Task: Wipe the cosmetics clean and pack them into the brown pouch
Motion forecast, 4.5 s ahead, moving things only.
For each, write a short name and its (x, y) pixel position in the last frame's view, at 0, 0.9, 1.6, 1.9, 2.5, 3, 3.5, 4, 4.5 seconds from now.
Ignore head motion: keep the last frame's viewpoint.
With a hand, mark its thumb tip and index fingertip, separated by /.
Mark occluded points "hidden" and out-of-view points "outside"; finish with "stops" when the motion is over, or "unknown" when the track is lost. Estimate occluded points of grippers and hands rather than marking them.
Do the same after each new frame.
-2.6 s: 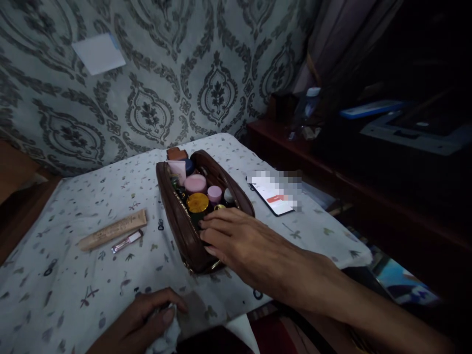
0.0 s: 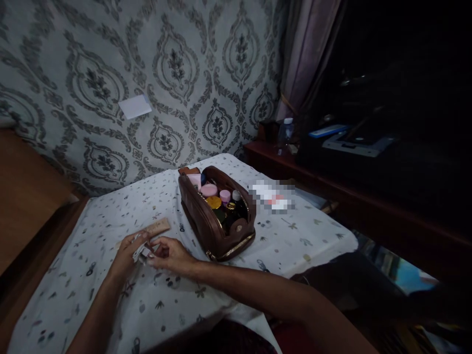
dark red lip gloss with silver cap: (150, 251) (157, 246) (157, 243) (155, 249) (158, 243) (161, 237) (150, 247) hidden hidden
crumpled white wipe: (140, 253) (149, 241) (140, 249) (135, 247) (158, 249) (149, 251) (133, 248) (150, 242) (150, 244)
left hand: (150, 233)/(147, 244) (154, 237)/(154, 224) (151, 242)/(155, 235) (142, 239)/(146, 231) (167, 255)/(160, 227) (155, 250)/(157, 232) (139, 242)/(142, 230) (146, 244)/(150, 224) (159, 247)/(151, 221)
right hand: (143, 265)/(148, 252) (151, 247)/(156, 246) (159, 231)/(159, 238) (152, 243)/(153, 248) (154, 247)/(158, 244) (155, 236)/(156, 246) (151, 243)/(157, 249) (151, 247)/(156, 248) unknown

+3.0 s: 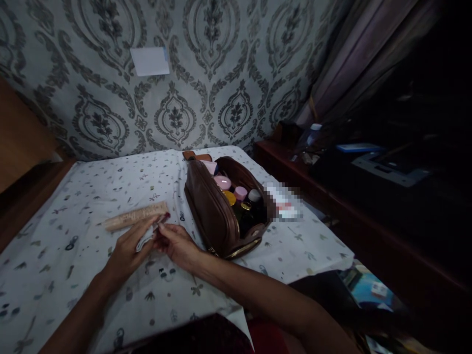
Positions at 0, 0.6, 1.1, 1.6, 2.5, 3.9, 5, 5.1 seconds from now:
dark red lip gloss with silver cap: (162, 223) (148, 233) hidden hidden (146, 232) (145, 255) (157, 250) (157, 251)
crumpled white wipe: (147, 237) (128, 231) (150, 228) (149, 229) (137, 230) (120, 261) (150, 249) (149, 250)
left hand: (154, 237)/(158, 217) (137, 226)/(141, 212) (146, 230)/(153, 208) (161, 235)/(151, 203) (138, 213)/(143, 219) (105, 273)/(121, 250) (146, 260)/(157, 253) (144, 261)/(156, 253)
right hand: (158, 222)/(155, 233) (154, 231)/(156, 236) (154, 237)/(155, 235) unknown

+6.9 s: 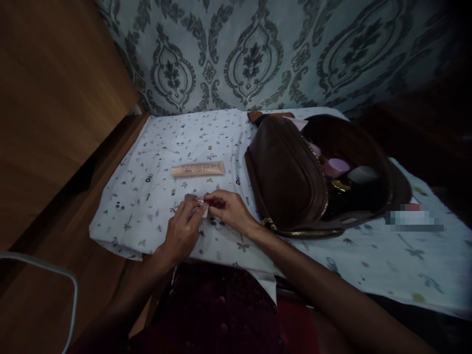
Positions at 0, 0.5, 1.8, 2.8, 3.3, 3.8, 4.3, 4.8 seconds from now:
crumpled white wipe: (202, 209) (199, 208) (203, 208) (184, 206) (183, 203) (195, 209) (194, 209) (185, 205)
left hand: (196, 214)/(208, 205) (193, 211)/(204, 201) (194, 212)/(207, 201) (175, 208)/(187, 198) (176, 205)/(186, 199) (188, 210)/(199, 207) (187, 209)/(200, 207) (177, 207)/(188, 204)

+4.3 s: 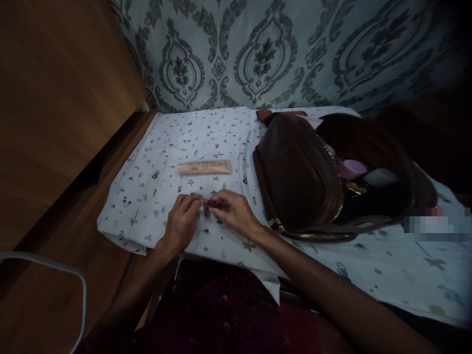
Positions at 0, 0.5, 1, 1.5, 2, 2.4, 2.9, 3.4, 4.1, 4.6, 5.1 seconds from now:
crumpled white wipe: (201, 206) (191, 202) (191, 199) (207, 207) (206, 206) (194, 199) (191, 199) (194, 197) (194, 195) (191, 194) (191, 191)
left hand: (193, 206)/(206, 205) (183, 204)/(194, 201) (185, 201)/(196, 196) (200, 207)/(215, 201) (199, 207)/(212, 202) (187, 200)/(198, 198) (186, 201)/(196, 197) (190, 200)/(200, 193) (196, 195)/(199, 195) (192, 194)/(195, 195) (191, 192)/(196, 189)
right hand: (210, 208)/(210, 207) (206, 206)/(209, 203) (207, 206)/(209, 202) (212, 207)/(209, 200) (213, 208)/(207, 204) (208, 208)/(207, 202) (208, 204)/(208, 198) (209, 207)/(208, 203) (210, 206)/(210, 203) (208, 203)/(210, 198) (209, 205)/(211, 191)

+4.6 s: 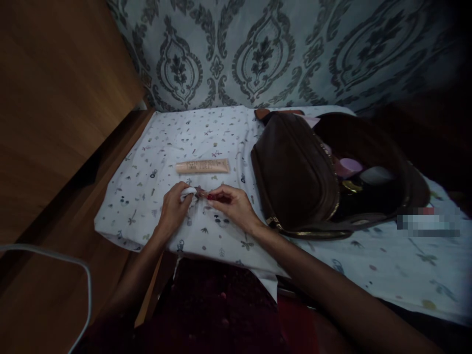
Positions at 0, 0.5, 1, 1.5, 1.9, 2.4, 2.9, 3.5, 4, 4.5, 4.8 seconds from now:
dark red lip gloss with silver cap: (209, 195) (209, 197) (218, 199) (207, 197) (208, 196) (208, 197) (208, 196) (208, 196) (208, 197) (211, 197) (220, 197)
crumpled white wipe: (189, 193) (189, 190) (207, 200) (188, 191) (188, 191) (188, 191) (189, 191) (188, 191) (188, 191) (194, 193) (213, 201)
left hand: (191, 193)/(193, 194) (189, 191)/(194, 188) (202, 201)/(212, 197) (188, 193)/(193, 191) (187, 194)/(192, 191) (187, 194)/(192, 191) (187, 194)/(192, 191) (187, 193)/(192, 191) (187, 194)/(192, 191) (190, 195)/(197, 192) (210, 205)/(218, 197)
right hand: (207, 202)/(208, 197) (207, 204)/(209, 190) (213, 207)/(206, 188) (207, 204)/(208, 195) (208, 201)/(209, 197) (205, 204)/(209, 196) (206, 204)/(209, 194) (206, 203)/(208, 193) (205, 204)/(208, 194) (206, 203)/(207, 194) (212, 206)/(208, 187)

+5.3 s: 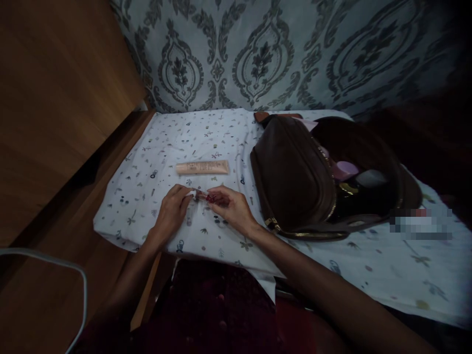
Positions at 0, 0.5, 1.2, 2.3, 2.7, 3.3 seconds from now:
crumpled white wipe: (191, 195) (188, 193) (210, 198) (193, 195) (209, 198) (192, 195)
left hand: (191, 195)/(197, 193) (188, 193)/(193, 191) (207, 200)/(213, 197) (192, 192)/(196, 197) (206, 195)/(210, 201) (191, 191)/(195, 197)

